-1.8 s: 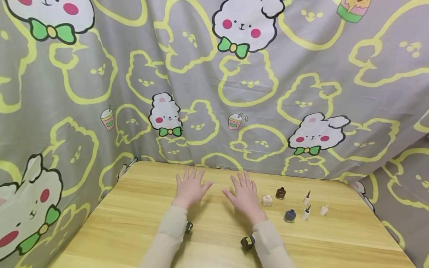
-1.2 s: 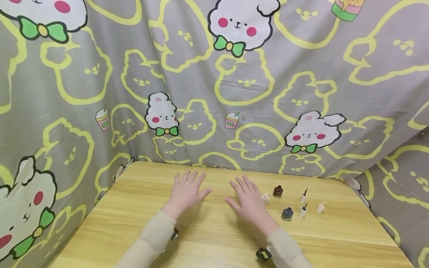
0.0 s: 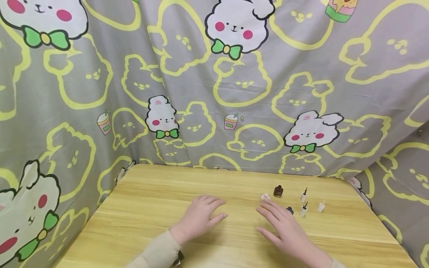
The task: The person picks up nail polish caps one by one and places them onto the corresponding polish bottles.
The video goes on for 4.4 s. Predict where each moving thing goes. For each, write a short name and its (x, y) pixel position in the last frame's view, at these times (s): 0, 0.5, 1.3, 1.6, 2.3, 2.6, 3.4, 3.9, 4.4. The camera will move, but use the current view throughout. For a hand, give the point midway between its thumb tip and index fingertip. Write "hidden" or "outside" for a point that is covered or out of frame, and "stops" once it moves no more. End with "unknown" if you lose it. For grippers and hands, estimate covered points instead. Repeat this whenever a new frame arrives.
left hand: (227, 210) (243, 219) (260, 219) (267, 216) (283, 215) (286, 214) (292, 214) stops
right hand: (257, 221) (272, 227) (294, 223) (302, 218) (316, 210) (313, 208) (306, 209) (305, 211) (305, 212)

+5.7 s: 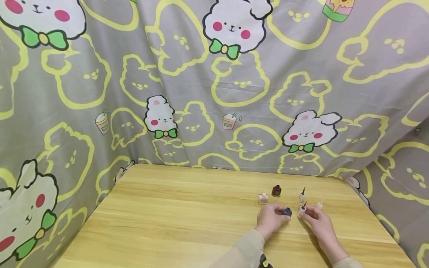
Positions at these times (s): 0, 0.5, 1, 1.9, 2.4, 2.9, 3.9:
blue nail polish bottle: (286, 212) (286, 212) (285, 212) (272, 209) (263, 209) (251, 207) (235, 199)
white cap with dark brush: (302, 209) (303, 210) (303, 210) (296, 212) (291, 211) (284, 211) (261, 202)
left hand: (291, 216) (291, 216) (288, 216) (275, 213) (267, 213) (255, 210) (238, 201)
right hand: (302, 211) (303, 212) (302, 213) (296, 214) (290, 214) (284, 214) (261, 206)

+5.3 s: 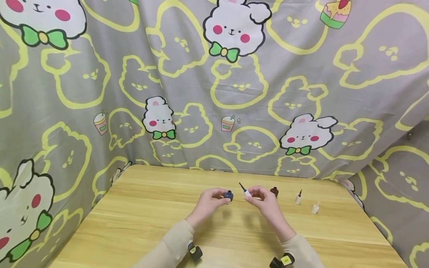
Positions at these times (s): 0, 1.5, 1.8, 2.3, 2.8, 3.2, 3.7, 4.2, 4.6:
blue nail polish bottle: (229, 196) (230, 202) (231, 202) (233, 205) (234, 207) stops
white cap with dark brush: (247, 194) (250, 198) (250, 198) (249, 200) (246, 201) (245, 201) (245, 202) (244, 199) (242, 197)
left hand: (231, 198) (233, 204) (234, 204) (237, 208) (239, 209) stops

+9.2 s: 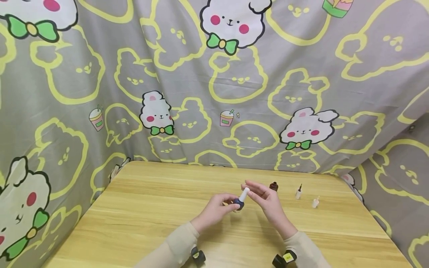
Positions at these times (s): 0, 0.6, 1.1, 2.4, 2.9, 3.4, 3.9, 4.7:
right hand: (248, 188) (247, 192) (248, 194) (245, 191) (246, 194) (249, 197) (248, 189) (246, 191)

